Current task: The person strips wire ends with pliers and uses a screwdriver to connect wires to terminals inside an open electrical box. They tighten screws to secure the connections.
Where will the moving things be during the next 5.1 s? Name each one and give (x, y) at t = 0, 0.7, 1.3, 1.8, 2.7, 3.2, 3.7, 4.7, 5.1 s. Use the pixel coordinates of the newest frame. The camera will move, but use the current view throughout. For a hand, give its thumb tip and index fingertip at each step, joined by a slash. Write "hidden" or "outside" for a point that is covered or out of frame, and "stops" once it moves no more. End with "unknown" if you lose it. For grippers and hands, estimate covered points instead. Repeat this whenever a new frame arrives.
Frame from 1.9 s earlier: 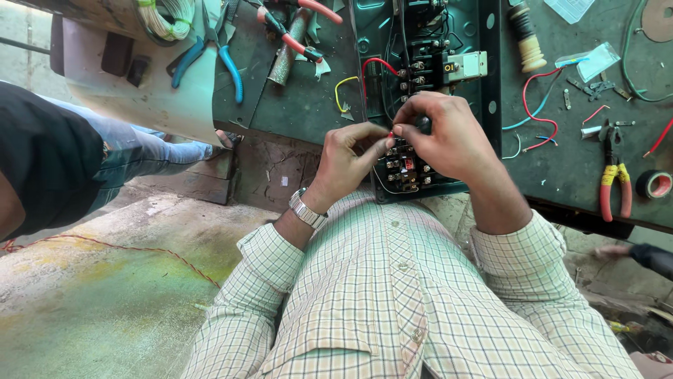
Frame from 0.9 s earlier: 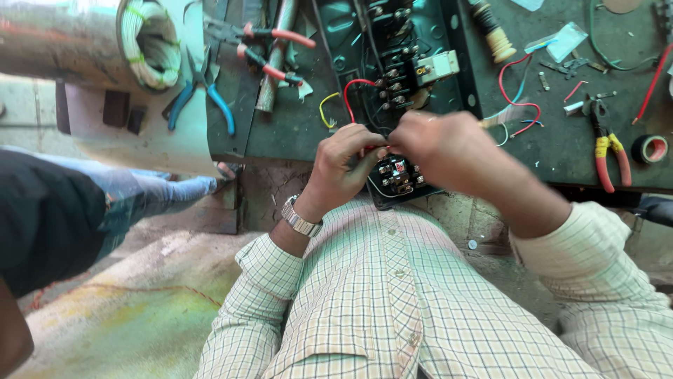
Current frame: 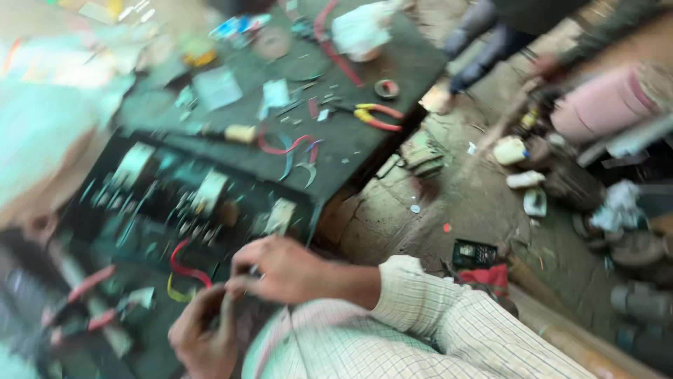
green-handled screwdriver: hidden (271, 274) (266, 282) (265, 299) (269, 297) (265, 290) (265, 288) (269, 275) (274, 246)
red wire with stripped end: (177, 263) (184, 279) (188, 280) (188, 284) stops
left hand: (232, 288)/(225, 284) (233, 296)/(235, 286) (240, 294)/(238, 289) stops
right hand: (233, 291)/(241, 278) (248, 281)/(235, 268) (249, 285)/(246, 278) (246, 294)/(230, 284) (245, 298)/(244, 283) (246, 292)/(243, 282) (250, 287)/(251, 280) (257, 287)/(265, 288) (265, 274)/(235, 277)

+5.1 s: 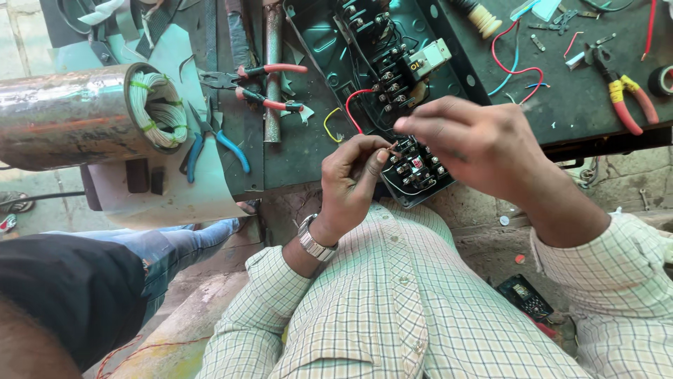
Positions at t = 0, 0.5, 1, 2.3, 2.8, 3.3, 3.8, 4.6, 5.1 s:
pliers with red and yellow handles: (617, 86) (617, 86) hidden (607, 75) outside (499, 94) (488, 97) (487, 152) (490, 106)
green-handled screwdriver: (463, 124) (492, 96) (617, 57) (478, 43) stops
red wire with stripped end: (348, 105) (345, 101) (349, 68) (317, 41) (347, 62) (350, 74) (348, 82) (329, 85) (334, 88)
left hand: (383, 152)/(386, 146) (383, 158)/(381, 153) (374, 136)/(374, 127) (336, 112)/(318, 111) (376, 124)/(376, 109) (389, 118)/(387, 121) (388, 116)/(384, 130) (397, 156)/(398, 149) (399, 134)/(392, 135)
right hand: (429, 145)/(407, 127) (416, 160)/(403, 147) (601, 34)/outside (587, 97)/(623, 61) (666, 101)/(634, 98) (511, 91)/(486, 63) (502, 90)/(482, 63) (478, 164)/(482, 158) (502, 92)/(482, 65)

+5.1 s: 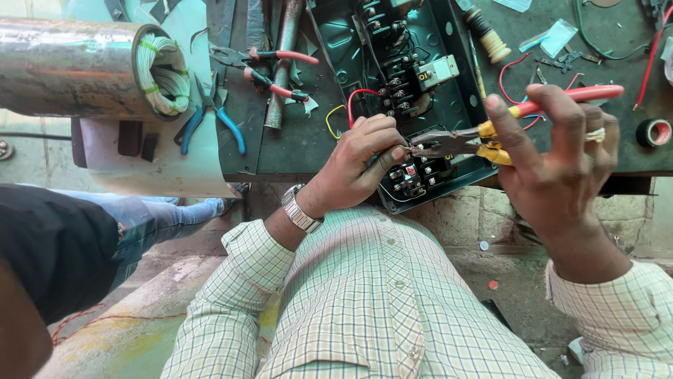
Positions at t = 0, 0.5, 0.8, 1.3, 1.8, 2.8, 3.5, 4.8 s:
pliers with red and yellow handles: (490, 140) (481, 142) (479, 159) (493, 143) (478, 142) (480, 130) (496, 137) (478, 176)
left hand: (405, 153)/(397, 153) (405, 153)/(395, 151) (403, 161)/(397, 158) (401, 162)/(395, 157) (401, 161)/(393, 157) (398, 154)/(390, 154) (390, 141)/(393, 140) (397, 140)/(400, 134)
right hand: (501, 129)/(488, 103) (506, 135)/(485, 104) (472, 167)/(477, 146) (496, 147)/(492, 103) (486, 136)/(480, 108) (494, 118)/(476, 86) (493, 157)/(492, 110) (470, 188)/(465, 169)

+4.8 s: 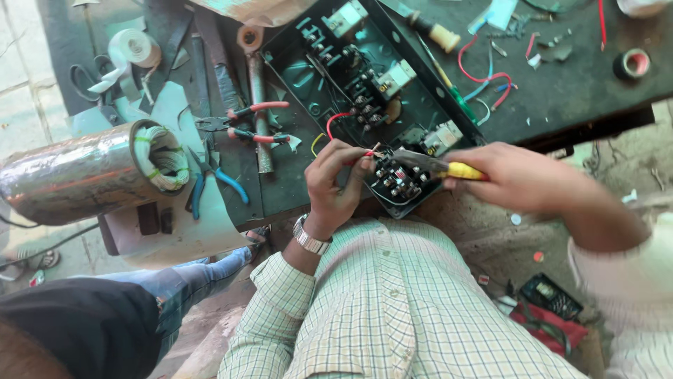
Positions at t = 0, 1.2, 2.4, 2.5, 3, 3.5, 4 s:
pliers with red and yellow handles: (459, 171) (452, 172) (443, 129) (440, 128) (449, 140) (441, 140) (442, 144)
left hand: (371, 156)/(372, 151) (379, 161)/(373, 163) (367, 145)/(366, 154) (366, 148)/(366, 157) (369, 156)/(370, 155) (376, 161)/(368, 164) (373, 157)/(366, 163)
right hand: (453, 184)/(445, 167) (439, 192)/(440, 188) (463, 120)/(437, 91) (456, 124)/(433, 95) (446, 154)/(440, 104) (449, 155)/(432, 110) (455, 159)/(437, 116)

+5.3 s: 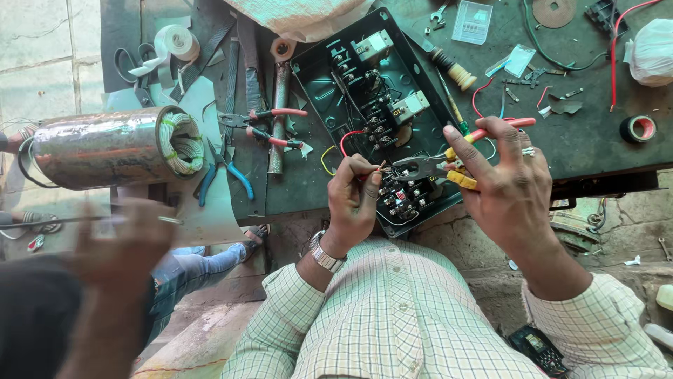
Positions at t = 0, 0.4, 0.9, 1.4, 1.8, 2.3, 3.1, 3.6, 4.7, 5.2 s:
pliers with red and yellow handles: (455, 164) (449, 167) (469, 153) (460, 169) (468, 156) (447, 153) (453, 184) (449, 149) (464, 157) (444, 154)
left hand: (381, 173)/(375, 177) (384, 169)/(378, 175) (371, 167)/(368, 168) (373, 165)/(375, 167) (372, 169)/(376, 164) (376, 176)/(375, 172) (387, 172)/(385, 170) (378, 167)/(376, 163) stops
right hand: (463, 181)/(448, 130) (457, 175)/(444, 134) (457, 161)/(452, 140) (447, 175)/(428, 169) (475, 175)/(455, 131) (454, 160)/(432, 123) (440, 202)/(454, 209) (450, 155)/(437, 116) (460, 168)/(452, 131) (450, 152)/(432, 120)

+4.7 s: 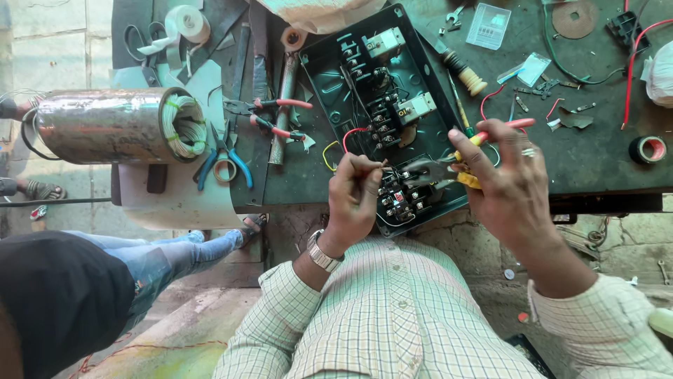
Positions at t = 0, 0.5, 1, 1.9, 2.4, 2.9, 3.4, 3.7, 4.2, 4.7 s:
pliers with red and yellow handles: (463, 166) (443, 163) (456, 197) (442, 164) (452, 200) (467, 158) (451, 158) (457, 166) (531, 149) (582, 153)
left hand: (380, 173)/(376, 172) (378, 171)/(375, 169) (391, 180)/(388, 180) (376, 170)/(373, 169) (388, 187)/(386, 182) (386, 176)/(382, 175) (385, 177)/(383, 175) (389, 184)/(385, 179) (384, 182)/(381, 171) (372, 176)/(372, 166)
right hand: (458, 177)/(453, 139) (449, 159)/(434, 127) (444, 210)/(452, 211) (450, 158)/(440, 124) (442, 204)/(460, 226) (468, 157)/(462, 123) (463, 151)/(452, 128) (459, 170)/(460, 146) (516, 160)/(498, 147) (566, 164)/(587, 144)

